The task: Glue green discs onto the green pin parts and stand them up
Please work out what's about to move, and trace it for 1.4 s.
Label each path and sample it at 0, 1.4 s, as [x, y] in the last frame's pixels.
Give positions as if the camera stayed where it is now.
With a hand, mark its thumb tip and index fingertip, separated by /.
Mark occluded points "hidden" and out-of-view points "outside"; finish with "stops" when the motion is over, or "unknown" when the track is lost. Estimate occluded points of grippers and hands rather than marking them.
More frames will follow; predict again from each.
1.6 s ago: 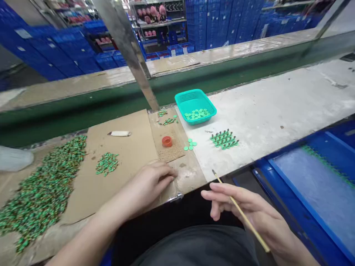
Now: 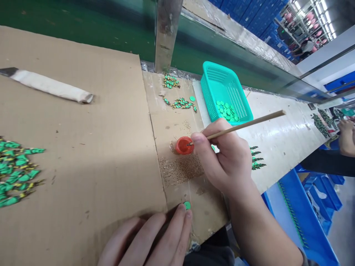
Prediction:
wooden glue applicator stick: [236, 128] [278, 259]
right hand: [194, 136]/[200, 153] [215, 223]/[215, 250]

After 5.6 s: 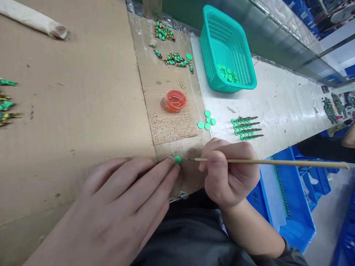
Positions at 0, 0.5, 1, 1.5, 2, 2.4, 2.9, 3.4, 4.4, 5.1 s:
wooden glue applicator stick: [263, 162] [252, 180] [199, 200] [206, 206] [207, 208] [229, 228] [226, 256] [225, 217] [221, 144] [216, 146]
small green disc: hidden [174, 163] [175, 171] [175, 171] [175, 171] [175, 171] [175, 171] [175, 171] [175, 171] [175, 167]
green and gold pin part: hidden hidden hidden hidden hidden hidden hidden [169, 235] [184, 167] [184, 170]
right hand: [215, 154]/[213, 170] [212, 166]/[203, 167] [177, 181]/[175, 188] [181, 187]/[184, 193] [182, 190]/[185, 200] [204, 204]/[191, 202] outside/[190, 250] [215, 198]/[212, 184] [212, 163]/[209, 168] [202, 164]/[202, 177]

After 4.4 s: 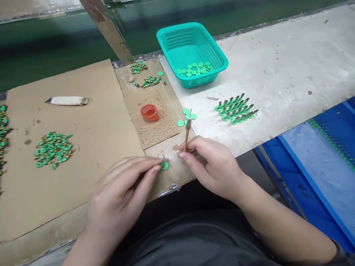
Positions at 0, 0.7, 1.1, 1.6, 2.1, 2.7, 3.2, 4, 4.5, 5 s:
wooden glue applicator stick: [187, 135] [180, 138] [177, 141] [160, 155] [183, 142] [178, 156] [204, 137] [211, 146] [274, 181] [291, 173]
small green disc: [165, 166] [166, 165] [166, 167] [165, 167] [165, 167] [165, 165] [165, 164] [152, 192] [218, 128] [223, 118]
green and gold pin part: [162, 163] [165, 166] [165, 167] hidden hidden hidden [162, 166] [134, 197] [228, 124] [234, 113]
left hand: [157, 169]/[164, 165] [158, 171]/[165, 169] [157, 171]/[163, 169] [156, 171]/[161, 172] [159, 169]/[165, 167] [158, 170]/[164, 171] [156, 169]/[161, 168] [132, 197]/[141, 186] [227, 122]/[218, 125] [237, 114]/[229, 117]
right hand: [180, 154]/[181, 160] [165, 157]/[174, 168] [163, 157]/[170, 167] [158, 163]/[159, 172] [164, 160]/[172, 172] [156, 171]/[164, 176] [171, 153]/[181, 165] [184, 156]/[194, 167] [251, 185]/[250, 199] [273, 171]/[273, 187]

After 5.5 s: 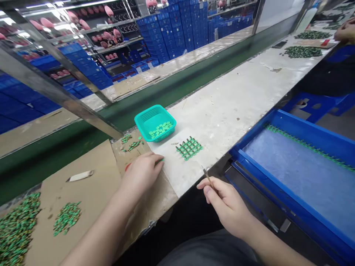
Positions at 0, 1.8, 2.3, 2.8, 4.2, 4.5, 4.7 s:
wooden glue applicator stick: [209, 180] [119, 159] [112, 162] [123, 210] [109, 168] [115, 155] [117, 155]
small green disc: hidden hidden hidden [154, 203] [147, 205] [144, 205] [144, 205]
right hand: [204, 184]/[198, 192] [111, 169]/[120, 176] [108, 172]/[116, 176] [123, 209]/[124, 211] [113, 173]/[113, 179] [109, 167]/[119, 172] [112, 167]/[121, 173]

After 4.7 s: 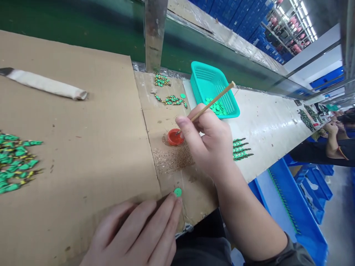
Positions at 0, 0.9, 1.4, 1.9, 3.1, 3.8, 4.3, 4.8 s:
wooden glue applicator stick: [206, 108] [217, 161] [238, 174] [242, 200] [239, 197] [260, 205] [220, 218] [214, 235]
small green disc: [177, 192] [178, 191] [178, 191] [179, 190] [179, 190] [179, 190] [181, 199] [179, 204]
left hand: [170, 226]/[184, 207] [168, 234]/[181, 213] [168, 236]/[182, 213] [170, 242]/[178, 219] [163, 243]/[180, 216] [169, 233]/[184, 206] [169, 230]/[185, 222] unknown
right hand: [178, 118]/[188, 136] [186, 163]/[191, 176] [204, 174]/[196, 176] [189, 201]/[198, 210] [185, 201]/[196, 208] [214, 192]/[207, 192] [196, 204]/[193, 208] [187, 223]/[187, 225]

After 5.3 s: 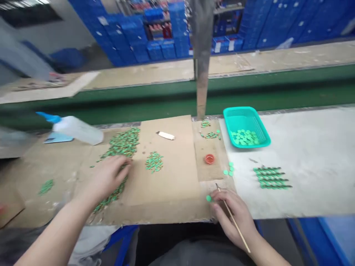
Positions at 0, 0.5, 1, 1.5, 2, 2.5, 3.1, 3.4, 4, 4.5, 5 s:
wooden glue applicator stick: [232, 218] [231, 249] [249, 261] [226, 208] [236, 208] [248, 194] [263, 197] [240, 192] [244, 193] [237, 192] [235, 194]
small green disc: [209, 198] [209, 198] [209, 198] [213, 194] [213, 193] [213, 193] [215, 195] [215, 195] [215, 195] [217, 198] [217, 200]
green and gold pin part: hidden [190, 221] [212, 240] [195, 192] [209, 192] [212, 192] [215, 193] [215, 195] [214, 195] [215, 196] [214, 198]
left hand: [133, 163]/[130, 167] [188, 224]/[188, 217] [205, 236]/[210, 238] [192, 191]/[192, 190] [205, 192]/[209, 193] [208, 192]/[211, 194] [211, 195]/[212, 196] stops
right hand: [217, 203]/[215, 204] [204, 224]/[204, 225] [212, 242]/[218, 248] [215, 195]/[213, 198] [235, 195]/[225, 186] [242, 201]/[245, 180] [251, 198]/[247, 205] [233, 199]/[231, 203] [231, 200]/[228, 199] [221, 195]/[220, 198] [221, 197]/[216, 195]

